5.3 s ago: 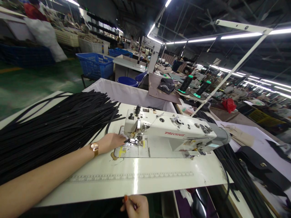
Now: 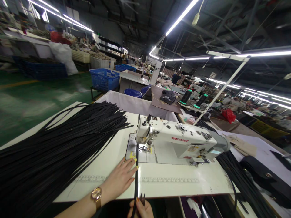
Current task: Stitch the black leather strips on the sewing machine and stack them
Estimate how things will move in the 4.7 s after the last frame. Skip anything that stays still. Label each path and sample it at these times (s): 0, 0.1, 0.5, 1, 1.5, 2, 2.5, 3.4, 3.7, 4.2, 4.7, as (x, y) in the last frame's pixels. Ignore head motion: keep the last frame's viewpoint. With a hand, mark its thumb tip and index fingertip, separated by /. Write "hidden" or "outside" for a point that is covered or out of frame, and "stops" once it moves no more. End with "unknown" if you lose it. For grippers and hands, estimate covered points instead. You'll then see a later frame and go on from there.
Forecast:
black leather strip: (137, 173) (137, 173) (137, 173) (137, 174) (137, 174) (141, 163) (146, 158) (144, 154) stops
thread snips: hidden (143, 200) (143, 200) (142, 200) (144, 200) (154, 191) (152, 175) (149, 157) stops
left hand: (132, 177)/(139, 168) (133, 176)/(138, 168) (133, 177)/(139, 168) (133, 177)/(138, 169) (133, 176)/(138, 166) (138, 166)/(142, 159) (144, 156)/(143, 161) (143, 154)/(146, 153) stops

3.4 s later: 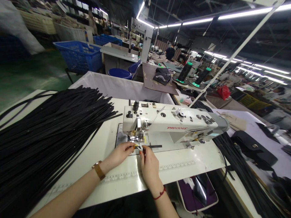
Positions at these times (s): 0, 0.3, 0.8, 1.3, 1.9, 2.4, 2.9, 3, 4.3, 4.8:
black leather strip: (136, 147) (136, 147) (136, 147) (136, 146) (136, 147) (135, 147) (136, 148) (137, 148) (129, 164) (128, 154)
thread snips: (142, 150) (142, 150) (141, 150) (143, 150) (145, 150) (140, 149) (156, 148) (161, 148) outside (127, 200)
right hand: (142, 152)/(141, 147) (142, 152)/(141, 147) (141, 152)/(140, 147) (139, 148)/(139, 145) (143, 152)/(143, 149) (140, 150)/(139, 147) (149, 147)/(148, 146) (156, 147)/(158, 143) (132, 216)/(127, 199) (133, 200)/(126, 187)

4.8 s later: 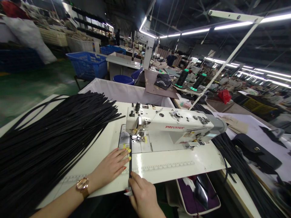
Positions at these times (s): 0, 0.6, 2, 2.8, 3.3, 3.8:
black leather strip: (130, 151) (131, 143) (130, 138) (130, 138) (125, 131) (121, 126)
thread snips: (129, 192) (141, 169) (140, 170) (140, 168) (143, 167) (139, 161)
left hand: (125, 166)/(131, 160) (126, 162)/(131, 156) (128, 152)/(132, 143) (127, 153)/(131, 145) (128, 137)/(130, 136) (118, 140)/(122, 141)
right hand: (134, 193)/(128, 180) (145, 170)/(139, 164) (144, 170)/(139, 164) (142, 171)/(140, 164) (142, 169)/(143, 161) (140, 162)/(139, 155)

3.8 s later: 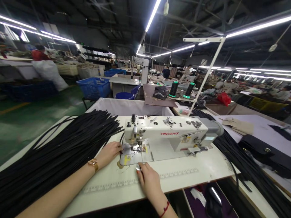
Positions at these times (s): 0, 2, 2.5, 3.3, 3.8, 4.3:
black leather strip: (122, 138) (118, 144) stops
thread snips: (139, 170) hidden hidden (150, 193) (152, 187) (158, 182)
small metal bobbin case: hidden hidden hidden (140, 198) (145, 196) (151, 190)

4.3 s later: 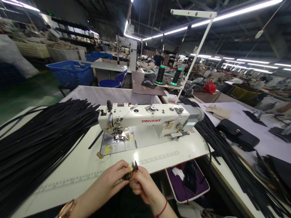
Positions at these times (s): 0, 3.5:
right hand: (131, 174)/(133, 174) (155, 107)/(157, 107)

